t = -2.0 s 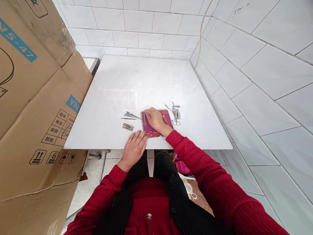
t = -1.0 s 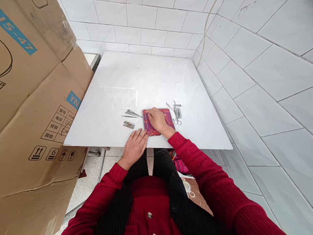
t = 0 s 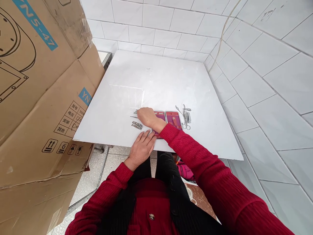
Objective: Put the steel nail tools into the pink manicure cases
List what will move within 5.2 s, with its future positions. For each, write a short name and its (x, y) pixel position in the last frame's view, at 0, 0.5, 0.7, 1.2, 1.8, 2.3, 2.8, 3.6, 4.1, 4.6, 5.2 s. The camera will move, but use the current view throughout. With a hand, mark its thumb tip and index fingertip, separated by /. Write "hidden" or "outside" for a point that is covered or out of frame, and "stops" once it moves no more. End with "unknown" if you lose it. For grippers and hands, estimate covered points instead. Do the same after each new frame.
flat steel nail file: (138, 111) (144, 110) (155, 109) (156, 115) (156, 116) (155, 118) (155, 119) (155, 119) (154, 120) hidden hidden
right hand: (141, 116)/(140, 118) (146, 113)/(144, 113) (153, 116)/(151, 107) (156, 113)/(155, 107) (157, 114)/(154, 111) (158, 114)/(153, 113) (158, 114)/(153, 113) (159, 113)/(155, 113) (157, 115)/(152, 114) (145, 116)/(144, 118) (143, 114)/(143, 117)

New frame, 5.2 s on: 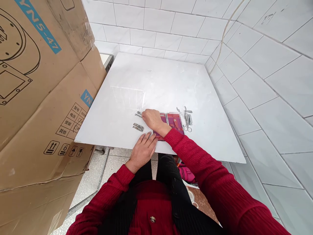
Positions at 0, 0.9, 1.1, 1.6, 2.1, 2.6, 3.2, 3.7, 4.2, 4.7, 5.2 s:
flat shiny steel manicure tool: (140, 114) (140, 114) (140, 114) (139, 113) (139, 113) (139, 113) (143, 112) (156, 112) (159, 113) (158, 115) (157, 119)
right hand: (144, 116)/(144, 118) (144, 117)/(144, 118) (143, 118)/(143, 120) (144, 117)/(143, 118) (143, 117)/(142, 117) (142, 119)/(141, 119) (147, 117)/(146, 118) (153, 117)/(154, 111) (158, 115)/(160, 115) (159, 113)/(158, 113) (159, 114)/(158, 109)

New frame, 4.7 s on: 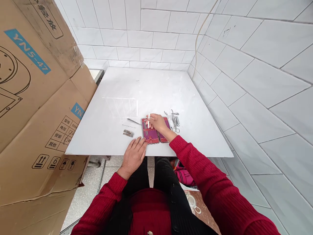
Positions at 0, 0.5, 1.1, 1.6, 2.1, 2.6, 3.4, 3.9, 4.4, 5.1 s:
flat shiny steel manicure tool: (149, 121) (148, 124) (147, 124) (148, 123) (148, 124) (148, 125) stops
right hand: (147, 119)/(146, 119) (148, 120)/(146, 115) (148, 120)/(145, 115) (148, 121)/(146, 118) (151, 119)/(147, 120) (151, 121)/(146, 121) (151, 122)/(147, 123) (153, 131)/(149, 132) (153, 134)/(149, 134) (146, 132)/(143, 132)

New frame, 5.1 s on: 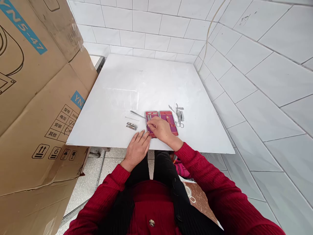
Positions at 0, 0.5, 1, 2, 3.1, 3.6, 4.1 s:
thin steel needle tool: (132, 119) (132, 119) (131, 119) (154, 113) (152, 114) (151, 117) (151, 120)
right hand: (150, 125)/(146, 125) (138, 118)/(139, 121) (135, 121)/(133, 121) (154, 117)/(151, 107) (154, 115)/(150, 110) (154, 115)/(149, 113) (154, 116)/(149, 116)

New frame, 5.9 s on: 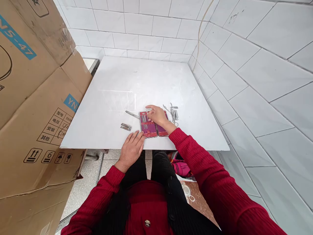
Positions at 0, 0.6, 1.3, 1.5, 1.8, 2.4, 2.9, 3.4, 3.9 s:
slim steel manicure stick: (148, 116) (148, 118) (148, 120) stops
steel cuticle pusher: (132, 114) (132, 114) (132, 114) (132, 114) (132, 114) (132, 114) (132, 114) (130, 117) (138, 109)
right hand: (149, 116)/(145, 109) (150, 116)/(145, 114) (149, 117)/(146, 117) (147, 115)/(145, 117) (139, 117)/(139, 120) (137, 116)/(137, 118) (135, 115)/(135, 117) (134, 116)/(133, 115) (141, 112)/(140, 114)

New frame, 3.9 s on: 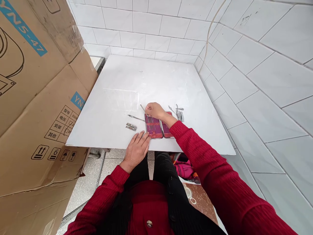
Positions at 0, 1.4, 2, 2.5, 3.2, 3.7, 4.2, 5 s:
steel cuticle pusher: (143, 109) (154, 116) (154, 120) (154, 121) hidden hidden hidden hidden
slender steel cuticle knife: (137, 118) (137, 118) (137, 118) (137, 118) (137, 118) (137, 118) (134, 119) (143, 112)
right hand: (147, 112)/(146, 113) (158, 112)/(153, 110) (159, 114)/(152, 114) (159, 116)/(153, 114) (141, 117)/(141, 119) (141, 117)/(140, 119) (139, 118)/(139, 119) (145, 118)/(143, 109)

